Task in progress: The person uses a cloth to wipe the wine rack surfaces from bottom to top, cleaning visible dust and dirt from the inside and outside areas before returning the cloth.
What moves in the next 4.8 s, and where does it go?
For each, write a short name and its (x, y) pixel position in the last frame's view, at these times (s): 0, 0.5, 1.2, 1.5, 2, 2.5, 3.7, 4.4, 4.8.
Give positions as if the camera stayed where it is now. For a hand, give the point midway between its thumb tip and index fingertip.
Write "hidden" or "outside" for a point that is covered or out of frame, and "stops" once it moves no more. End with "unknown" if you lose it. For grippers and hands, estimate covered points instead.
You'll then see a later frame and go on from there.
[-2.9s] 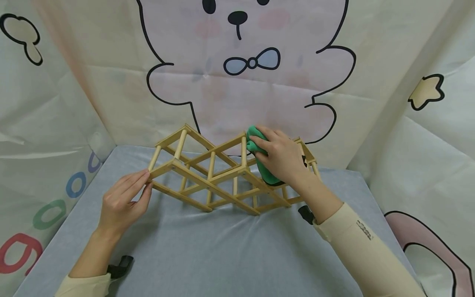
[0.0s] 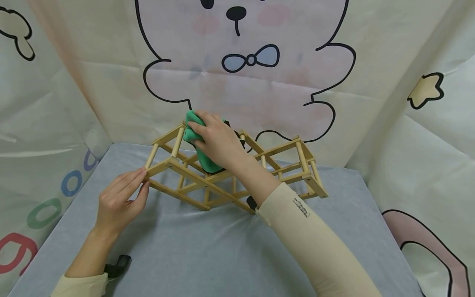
green cleaning cloth: (203, 144) (208, 149) (201, 146) (203, 140) (233, 118) (296, 113) (351, 175) (348, 203) (349, 206)
left hand: (148, 178) (148, 178) (147, 179) (148, 178) (148, 178) (154, 170) (235, 169) (256, 171) (252, 174)
right hand: (191, 133) (199, 139) (192, 135) (194, 126) (223, 99) (293, 94) (354, 157) (351, 185) (350, 189)

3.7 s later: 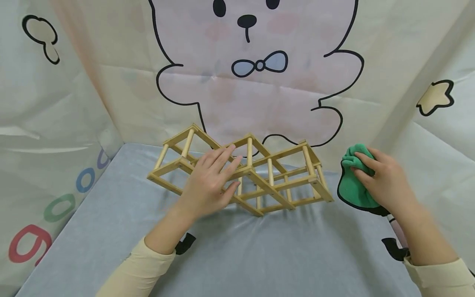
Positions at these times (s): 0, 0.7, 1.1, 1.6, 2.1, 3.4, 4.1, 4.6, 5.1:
green cleaning cloth: (358, 179) (355, 208) (356, 211) (358, 213) (359, 212) (352, 215) (345, 222) (335, 229) (325, 242)
left hand: (243, 170) (263, 173) (259, 175) (250, 170) (242, 165) (229, 162) (231, 168) stops
right hand: (361, 162) (357, 189) (357, 193) (360, 194) (362, 194) (358, 203) (352, 213) (341, 224) (327, 237)

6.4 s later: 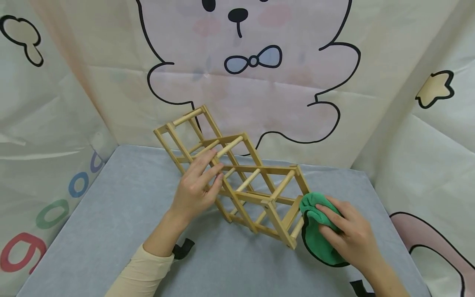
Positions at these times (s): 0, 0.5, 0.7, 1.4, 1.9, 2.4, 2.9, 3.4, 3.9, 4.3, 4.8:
green cleaning cloth: (321, 229) (323, 214) (321, 204) (307, 199) (296, 215) (297, 227) (311, 248) (318, 246) (332, 232) (337, 228) (348, 221)
left hand: (225, 170) (226, 170) (226, 170) (226, 171) (226, 171) (226, 170) (226, 171) (226, 170) (225, 171) (229, 161) (240, 147)
right hand: (324, 217) (322, 198) (321, 187) (305, 182) (295, 205) (294, 220) (303, 243) (311, 238) (328, 221) (334, 216) (347, 207)

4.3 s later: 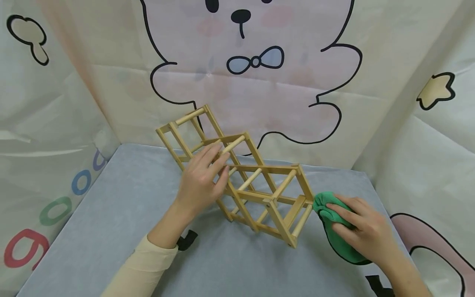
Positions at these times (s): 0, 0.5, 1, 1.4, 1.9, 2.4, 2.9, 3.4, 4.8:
green cleaning cloth: (338, 228) (349, 220) (353, 213) (352, 212) (354, 215) (355, 217) (356, 218) stops
wooden lattice wine rack: (237, 177) (237, 177) (237, 177) (238, 177) (238, 178) (240, 184) (241, 194) (237, 198) (234, 190)
left hand: (231, 160) (242, 146) (244, 144) (240, 146) (237, 149) (243, 146) (247, 152) (248, 156) (260, 159)
right hand: (335, 215) (348, 207) (353, 199) (352, 198) (352, 199) (353, 201) (353, 202) (356, 202) (358, 203)

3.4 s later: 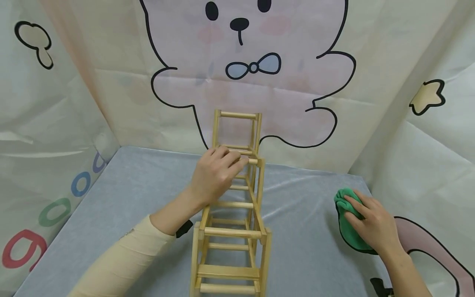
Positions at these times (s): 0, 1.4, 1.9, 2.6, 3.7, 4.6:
wooden lattice wine rack: (235, 199) (232, 191) (234, 190) (235, 190) stops
left hand: (246, 158) (258, 161) (262, 160) (263, 157) (214, 182) (228, 204)

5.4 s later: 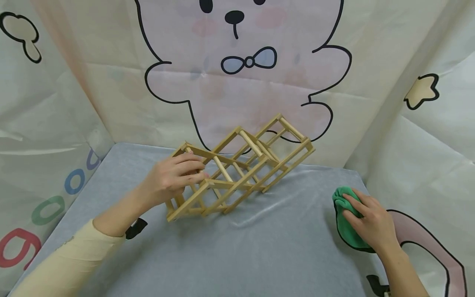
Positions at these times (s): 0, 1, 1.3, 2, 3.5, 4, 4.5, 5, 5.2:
green cleaning cloth: (351, 219) (347, 219) (345, 219) (347, 219) (351, 222) (350, 221) (349, 223) (340, 229) (333, 231)
wooden lattice wine rack: (237, 169) (236, 166) (236, 166) (238, 167) (248, 171) stops
left hand: (206, 173) (210, 174) (209, 171) (201, 171) (203, 160) (175, 172) (167, 181) stops
right hand: (351, 204) (347, 204) (345, 204) (348, 205) (353, 207) (352, 206) (352, 209) (342, 217) (332, 220)

